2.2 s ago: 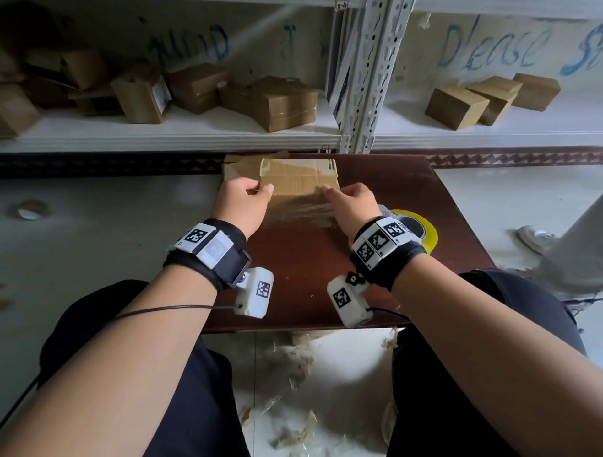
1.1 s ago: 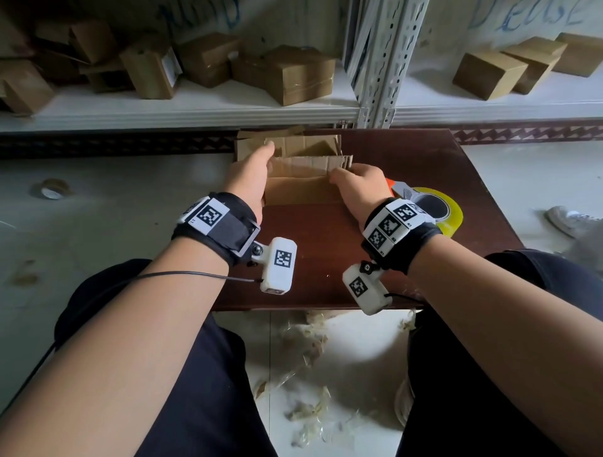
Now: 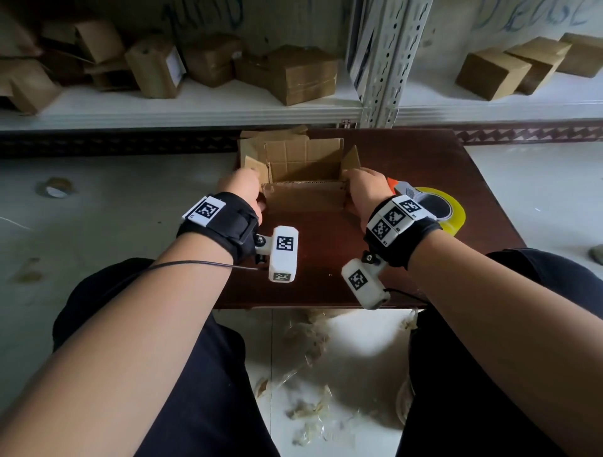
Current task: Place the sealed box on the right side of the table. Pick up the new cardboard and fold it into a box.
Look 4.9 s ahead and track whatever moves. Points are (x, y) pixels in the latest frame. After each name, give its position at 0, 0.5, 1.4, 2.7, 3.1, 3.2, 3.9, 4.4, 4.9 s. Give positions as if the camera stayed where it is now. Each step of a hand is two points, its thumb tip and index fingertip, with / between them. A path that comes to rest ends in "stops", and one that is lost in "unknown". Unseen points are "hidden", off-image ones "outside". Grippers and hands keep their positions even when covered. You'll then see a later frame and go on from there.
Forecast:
small brown cardboard box: (303, 175) (315, 190) (316, 197) (415, 123) (422, 130) stops
left hand: (258, 175)/(253, 177) (276, 191)/(266, 192) (275, 174)/(283, 184) (386, 107)/(389, 121) (399, 115)/(390, 128) (395, 112)/(389, 123) (259, 123)/(268, 133) (226, 148)/(231, 153) (226, 147)/(222, 164)
right hand: (345, 171)/(338, 172) (344, 196)/(343, 192) (345, 170)/(352, 189) (451, 98)/(435, 120) unknown

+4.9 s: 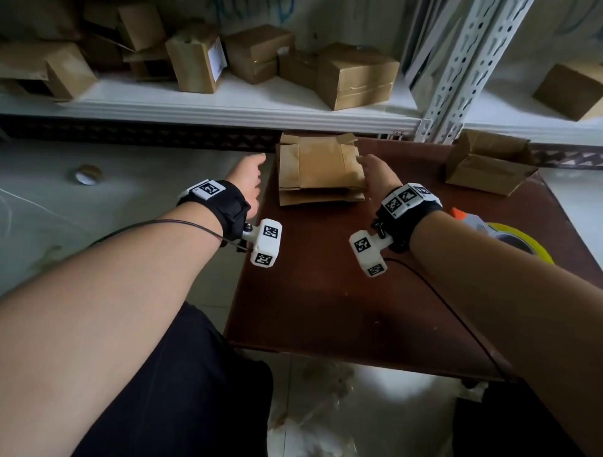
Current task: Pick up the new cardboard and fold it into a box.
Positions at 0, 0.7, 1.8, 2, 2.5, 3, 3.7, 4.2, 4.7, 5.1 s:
brown folding cardboard carton: (320, 164) (340, 151) (381, 150) (388, 171) (395, 154) (405, 181) (433, 150) (424, 162) (417, 162) (402, 168)
left hand: (268, 156)/(259, 174) (293, 172)/(298, 162) (354, 159)/(298, 78) (338, 167)/(334, 137) (352, 173)/(335, 164) (358, 195)/(371, 155) (378, 171)/(384, 142) (373, 187)/(385, 147) (374, 189)/(362, 144) (380, 209)/(368, 146)
right hand: (357, 154)/(357, 166) (379, 166)/(393, 158) (462, 171)/(463, 150) (474, 169)/(476, 148) (462, 197)/(482, 149) (449, 212)/(481, 181) (481, 185)/(566, 118) (475, 197)/(523, 160) (470, 199)/(506, 158) (432, 233)/(497, 157)

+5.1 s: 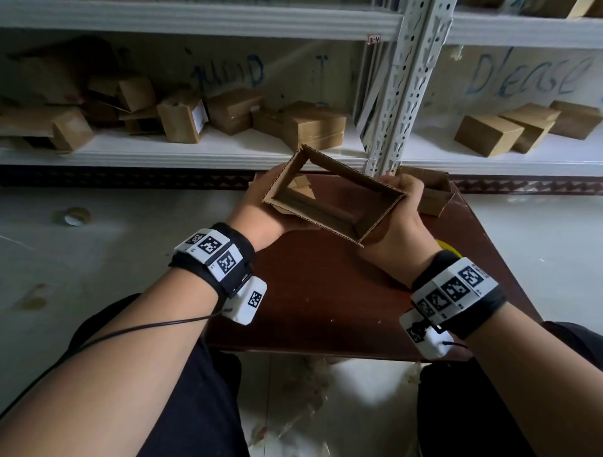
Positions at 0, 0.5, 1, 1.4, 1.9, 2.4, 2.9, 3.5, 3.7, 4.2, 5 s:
brown folding cardboard carton: (334, 195) (336, 187) (333, 192) (346, 191) (342, 192) (347, 182) (326, 181) (333, 188) (338, 185) (340, 188) (333, 187)
left hand: (316, 224)/(304, 181) (331, 238)/(302, 161) (328, 231)/(297, 166) (325, 237)/(309, 182) (321, 231)/(304, 175) (325, 189)/(313, 180) (264, 161)/(289, 161) (281, 163)/(301, 165) (287, 160)/(313, 160) (292, 155)/(304, 163) (282, 155)/(307, 162)
right hand: (353, 238)/(385, 185) (359, 231)/(378, 166) (371, 231)/(370, 176) (354, 222)/(391, 158) (362, 223)/(383, 170) (362, 221)/(398, 145) (351, 192)/(366, 157) (387, 167)/(364, 166) (391, 166)/(371, 160) (388, 167)/(373, 162) (364, 184)/(370, 165)

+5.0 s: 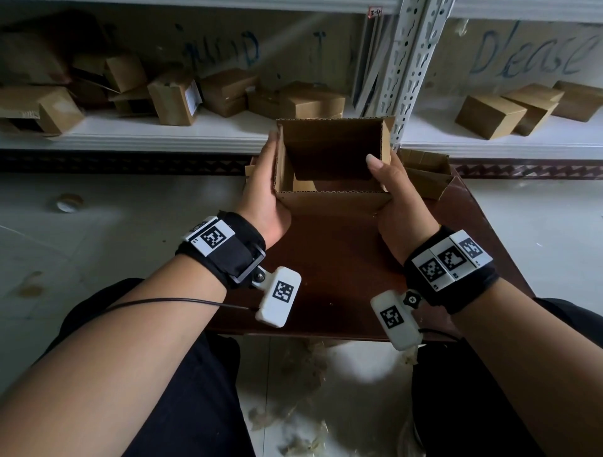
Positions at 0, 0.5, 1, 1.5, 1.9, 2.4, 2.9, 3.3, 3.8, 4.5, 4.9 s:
brown folding cardboard carton: (333, 167) (336, 170) (337, 171) (336, 173) (337, 174) (337, 176) (338, 181) (338, 180) (340, 178) (339, 185) (333, 191)
left hand: (279, 133)/(305, 142) (292, 140)/(304, 151) (294, 154)/(307, 153) (297, 158)/(311, 156) (303, 163)/(307, 167) (300, 171)/(304, 172) (299, 179)/(288, 184) (303, 146)/(311, 155) (312, 141)/(299, 143) (290, 152)/(284, 161) (286, 153)/(287, 161)
right hand: (364, 163)/(370, 144) (380, 152)/(374, 147) (378, 163)/(372, 150) (372, 166)/(373, 154) (370, 167)/(366, 154) (371, 172)/(364, 156) (372, 180)/(368, 164) (373, 168)/(364, 164) (439, 141)/(374, 145) (388, 171)/(409, 159) (386, 156)/(376, 164)

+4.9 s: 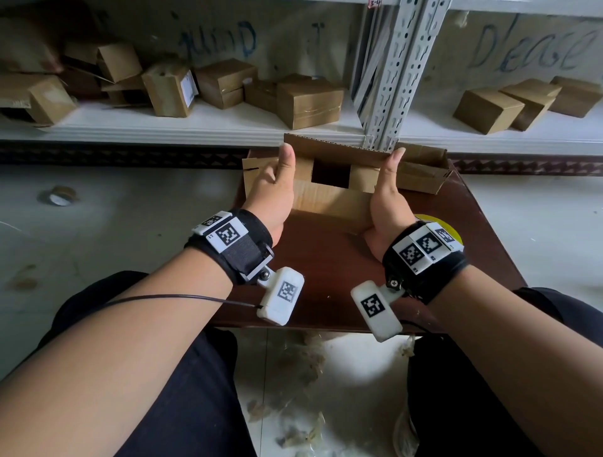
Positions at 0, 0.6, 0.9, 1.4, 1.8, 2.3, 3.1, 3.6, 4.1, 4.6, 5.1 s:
brown folding cardboard carton: (333, 183) (328, 181) (326, 182) (323, 187) (325, 189) (332, 196) (333, 191) (332, 198) (331, 208) (329, 231) (322, 241)
left hand: (285, 144)/(286, 153) (276, 139)/(286, 167) (262, 136)/(289, 171) (268, 141)/(280, 173) (285, 145)/(293, 163) (329, 171)/(308, 183) (294, 160)/(277, 193) (296, 160)/(274, 198) (297, 173)/(275, 207) (305, 196)/(280, 223) (305, 212)/(279, 233)
right hand: (387, 147)/(375, 157) (384, 136)/(365, 144) (368, 142)/(356, 150) (362, 164)/(342, 172) (365, 170)/(347, 175) (349, 163)/(355, 166) (359, 170)/(356, 162) (359, 174)/(349, 170) (358, 185)/(347, 181) (362, 199)/(357, 201) (342, 213)/(348, 220)

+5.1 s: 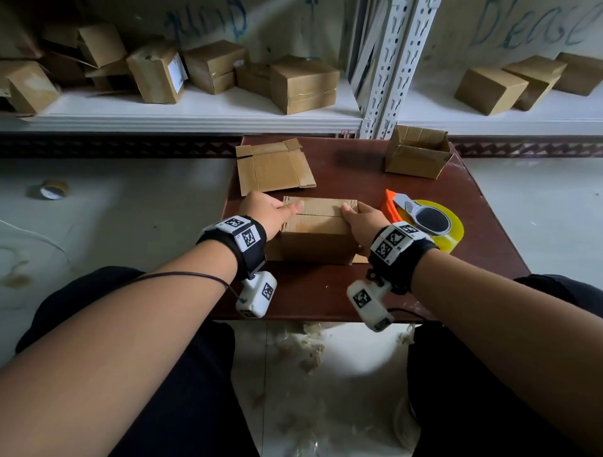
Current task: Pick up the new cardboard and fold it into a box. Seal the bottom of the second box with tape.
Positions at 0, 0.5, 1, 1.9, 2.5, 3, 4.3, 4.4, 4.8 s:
brown folding cardboard carton: (318, 230) (322, 220) (328, 223) (329, 205) (340, 211) stops
orange tape dispenser with yellow roll: (425, 221) (425, 221) (425, 221) (425, 221) (425, 221) (430, 218) (484, 249) (493, 250) (492, 247)
left hand: (302, 200)/(275, 223) (298, 192)/(286, 206) (303, 196)/(285, 223) (301, 169)/(286, 197) (317, 131)/(322, 133) (385, 174)/(391, 172) (336, 169)/(344, 169) (340, 164)/(344, 174) (342, 145)/(358, 173)
right hand: (340, 200)/(346, 208) (339, 196)/(342, 210) (348, 203)/(350, 208) (345, 185)/(349, 195) (368, 161)/(368, 179) (384, 204)/(401, 211) (413, 182)/(430, 202) (409, 180)/(424, 188) (387, 188)/(407, 183)

